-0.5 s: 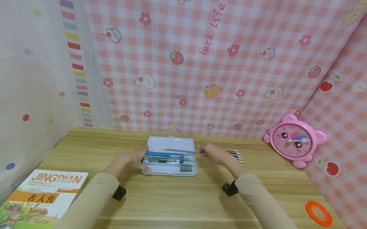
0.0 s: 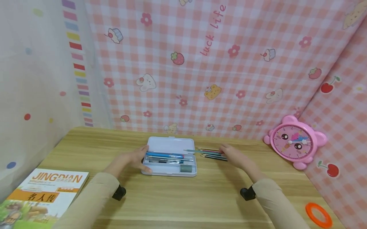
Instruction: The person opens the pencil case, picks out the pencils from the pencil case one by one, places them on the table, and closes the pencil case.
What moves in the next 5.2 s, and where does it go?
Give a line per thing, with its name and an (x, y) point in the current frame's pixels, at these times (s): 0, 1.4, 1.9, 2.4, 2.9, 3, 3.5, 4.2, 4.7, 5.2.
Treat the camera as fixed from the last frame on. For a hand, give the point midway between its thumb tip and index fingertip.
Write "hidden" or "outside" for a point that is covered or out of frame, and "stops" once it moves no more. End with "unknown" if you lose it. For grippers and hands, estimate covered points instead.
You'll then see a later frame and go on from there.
teal striped pencil: (204, 152) (221, 159) stops
teal striped pencil: (171, 158) (171, 158) (171, 158) (170, 159) (170, 158) (170, 158) (171, 154) (198, 148) (220, 160) (221, 161)
right hand: (217, 153) (231, 159) (204, 153) (185, 157) (184, 159) (184, 159) (186, 156) (211, 151) (228, 156) (233, 161)

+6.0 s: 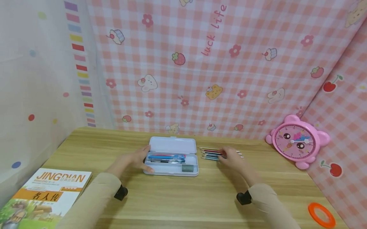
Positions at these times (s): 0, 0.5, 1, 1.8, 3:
left hand: (153, 155) (153, 155) (154, 150) (151, 138) unknown
right hand: (216, 153) (194, 148) (194, 149) (194, 139) unknown

